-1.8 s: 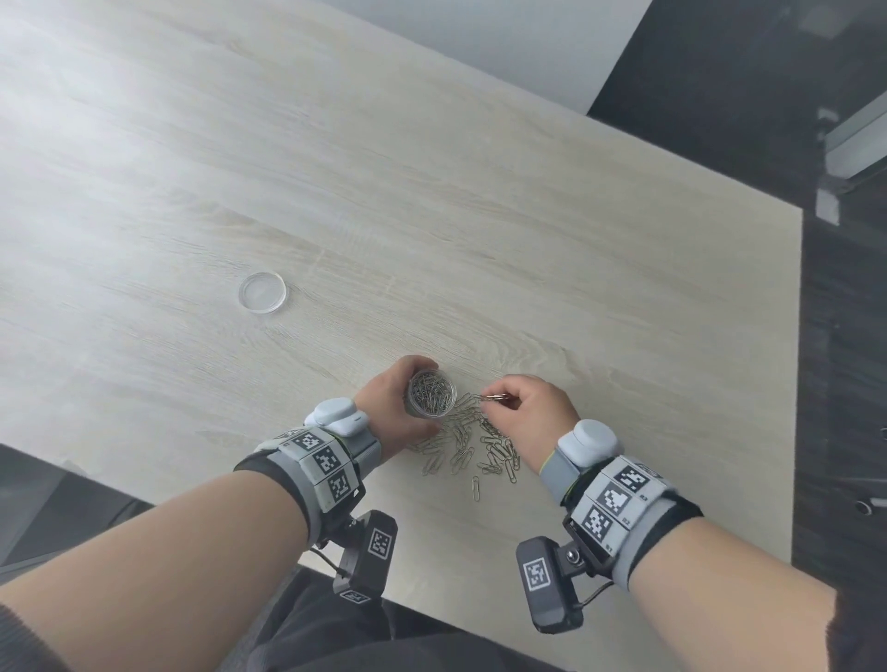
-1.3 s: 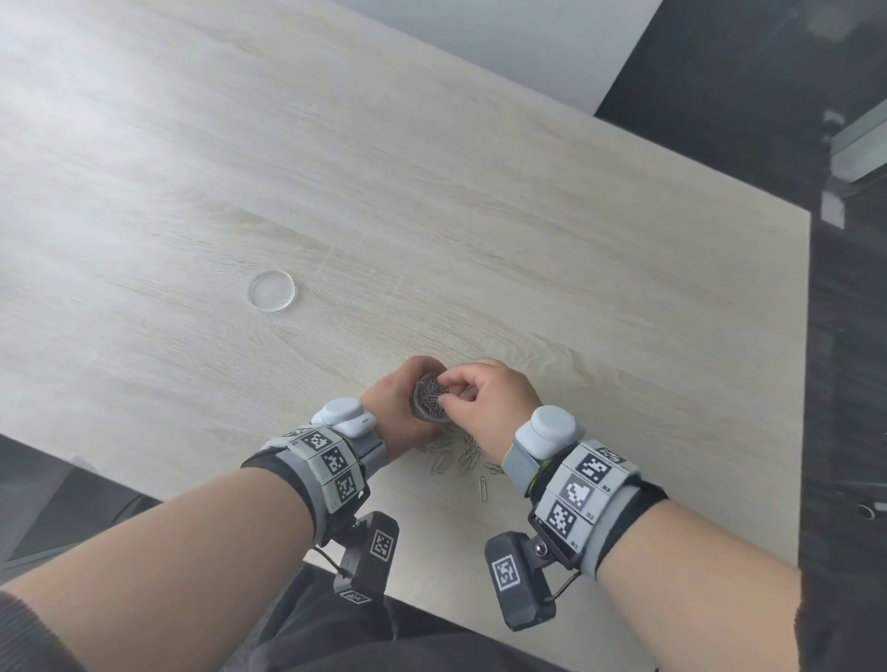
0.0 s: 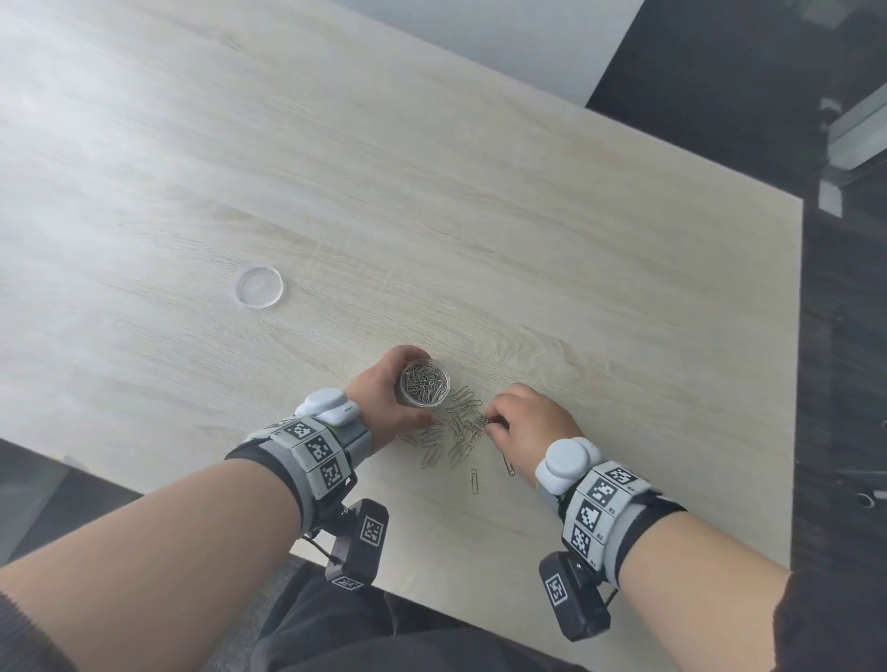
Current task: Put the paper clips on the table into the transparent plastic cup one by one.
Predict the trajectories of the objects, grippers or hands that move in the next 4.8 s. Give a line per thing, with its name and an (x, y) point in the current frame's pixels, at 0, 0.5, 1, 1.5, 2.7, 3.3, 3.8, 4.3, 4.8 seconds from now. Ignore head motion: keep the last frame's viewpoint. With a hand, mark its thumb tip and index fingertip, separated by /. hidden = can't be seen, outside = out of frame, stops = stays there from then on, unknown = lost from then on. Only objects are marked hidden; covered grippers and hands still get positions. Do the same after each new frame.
transparent plastic cup: (424, 385) (425, 385) (419, 386) (421, 370) (394, 345) (396, 351) stops
bunch of metal paper clips: (478, 423) (483, 417) (430, 380) (457, 404) (457, 404) (454, 408) (467, 403) (462, 373) (414, 355)
left hand: (434, 421)/(427, 363) (433, 422)/(426, 363) (431, 420)/(429, 366) (429, 404)/(424, 349) (412, 378)/(393, 329) (409, 383)/(397, 333) (411, 383)/(400, 331) (409, 385)/(401, 332) (415, 382)/(409, 337)
right hand: (489, 424)/(485, 420) (496, 426)/(492, 426) (432, 379)/(432, 378) (485, 362)/(480, 357) (472, 420)/(494, 367) (455, 422)/(449, 396) (470, 408)/(468, 407) (459, 379)/(457, 376) (415, 360)/(406, 346)

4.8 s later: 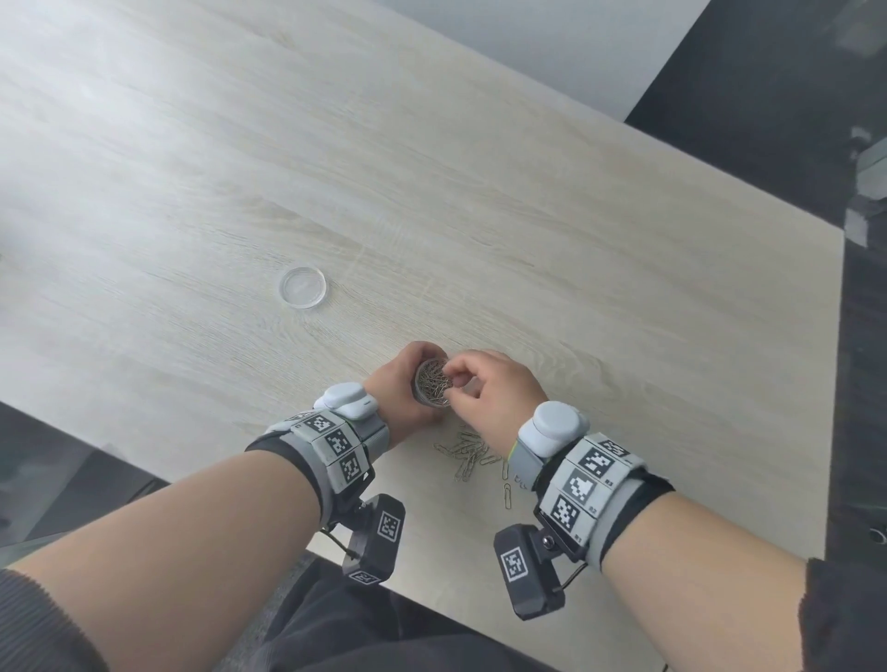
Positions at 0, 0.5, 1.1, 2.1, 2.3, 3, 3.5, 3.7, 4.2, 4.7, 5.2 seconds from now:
transparent plastic cup: (434, 382) (456, 377) (453, 363) (450, 367) (450, 370) stops
bunch of metal paper clips: (449, 384) (506, 453) (506, 453) (503, 445) (508, 442) (449, 360) (486, 441) (486, 441) (520, 445) (485, 447) (478, 443)
left hand: (448, 414)/(444, 364) (475, 416)/(455, 357) (469, 399)/(452, 341) (465, 400)/(452, 344) (463, 402)/(451, 344) (463, 394)/(460, 352) (447, 400)/(449, 342) stops
right hand: (451, 391)/(443, 376) (576, 440)/(566, 412) (542, 480)/(544, 428) (512, 443)/(510, 441) (518, 442)/(515, 441) (453, 363)/(452, 360) (545, 414)/(541, 402) (549, 460)/(546, 437) (527, 452)/(521, 448) (494, 446)/(484, 442) (508, 497)/(478, 410)

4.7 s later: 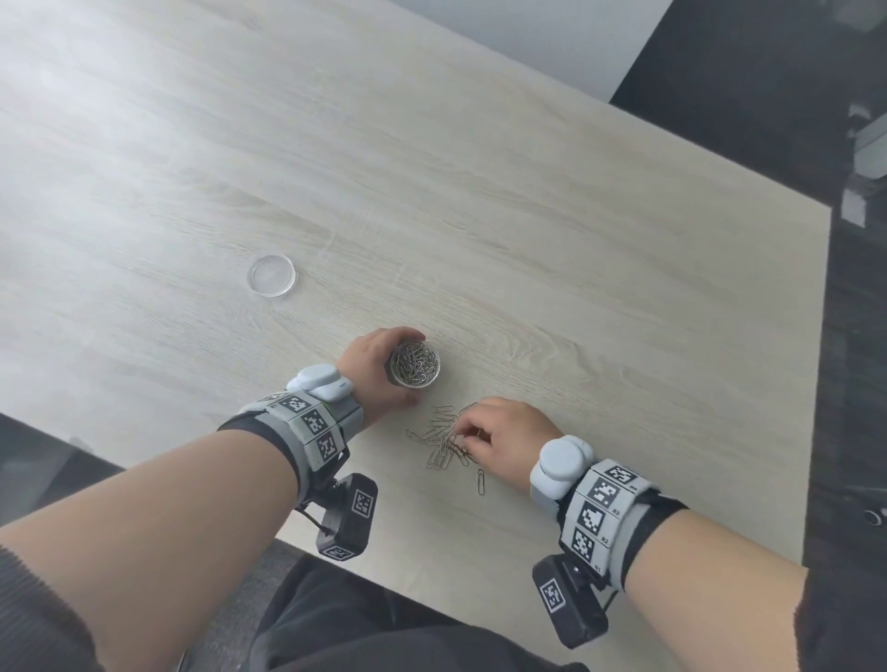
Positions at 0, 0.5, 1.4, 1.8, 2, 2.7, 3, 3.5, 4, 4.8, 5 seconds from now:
bunch of metal paper clips: (455, 439) (448, 436) (430, 439) (442, 426) (454, 409) (410, 356) (467, 410) (467, 410) (483, 400) (472, 393) (469, 394)
left hand: (418, 397)/(420, 340) (415, 398)/(420, 342) (418, 390)/(419, 336) (416, 391)/(419, 337) (415, 390)/(419, 336) (422, 380)/(423, 341) stops
right hand: (464, 438)/(454, 434) (476, 488)/(448, 404) (439, 457)/(421, 428) (448, 428)/(443, 423) (463, 410)/(454, 406) (413, 358)/(406, 346) (481, 346)/(469, 338) (486, 418)/(485, 383) (495, 403)/(487, 400) (470, 395)/(473, 387) (472, 392)/(471, 390)

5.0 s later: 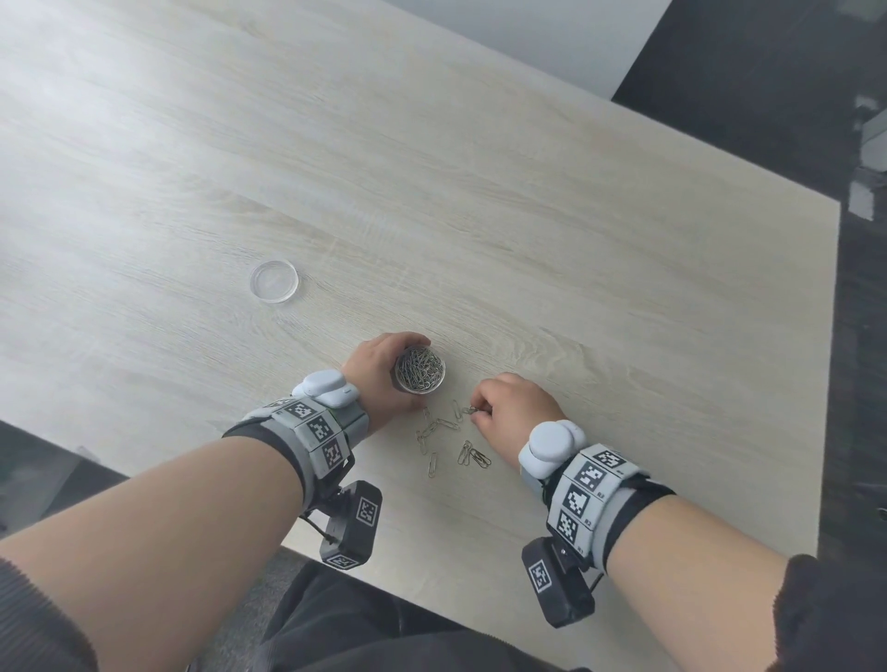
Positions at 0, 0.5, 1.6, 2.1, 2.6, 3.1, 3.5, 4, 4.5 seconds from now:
bunch of metal paper clips: (471, 412) (469, 422) (462, 442) (477, 461) (487, 474) (458, 461) (457, 434) (450, 436) (463, 413)
right hand: (474, 410)/(474, 407) (480, 422)/(474, 419) (495, 427)/(492, 409) (477, 468)/(472, 448) (491, 473)/(490, 476) (472, 472)/(468, 469) (463, 450)/(466, 410) (455, 436)/(450, 433) (478, 418)/(476, 417)

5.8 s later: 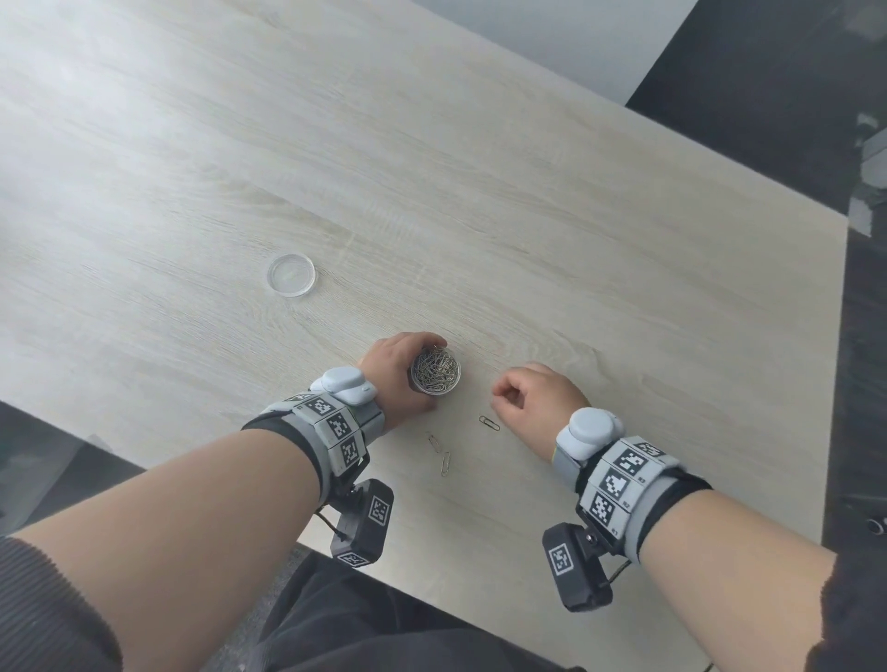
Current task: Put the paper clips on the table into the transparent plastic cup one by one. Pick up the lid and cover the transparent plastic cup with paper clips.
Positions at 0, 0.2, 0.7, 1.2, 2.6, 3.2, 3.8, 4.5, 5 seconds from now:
round clear plastic lid: (291, 274) (291, 274) (291, 274) (291, 274) (291, 274) (291, 274) (291, 274) (444, 321) (459, 360)
bunch of metal paper clips: (443, 450) (484, 422) (442, 440) (446, 462) (468, 447) hidden hidden hidden hidden
left hand: (436, 399)/(442, 348) (437, 399)/(443, 348) (440, 400)/(442, 349) (436, 401)/(442, 346) (438, 402)/(443, 347) (419, 399)/(439, 336) (323, 302)/(317, 245) (446, 347)/(462, 267) (433, 405)/(445, 335)
right hand: (495, 403)/(494, 401) (488, 424)/(488, 426) (441, 434)/(443, 434) (445, 470)/(433, 449) (474, 422)/(472, 417) (464, 433)/(465, 427) (471, 360)/(470, 360) (441, 296)/(442, 286) (439, 373)/(453, 335)

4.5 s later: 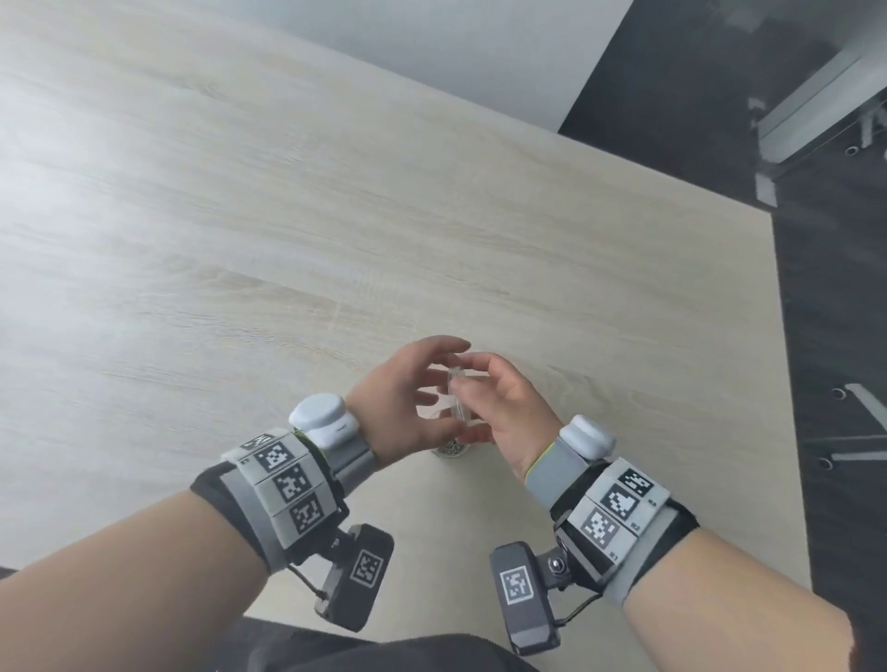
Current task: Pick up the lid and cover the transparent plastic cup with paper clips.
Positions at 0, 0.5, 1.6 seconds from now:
round clear plastic lid: (459, 399) (472, 425) (458, 426)
left hand: (466, 425)/(466, 343) (452, 472)/(448, 395) (451, 446)/(457, 408)
right hand: (453, 377)/(448, 361) (455, 441)/(460, 398) (444, 444)/(472, 419)

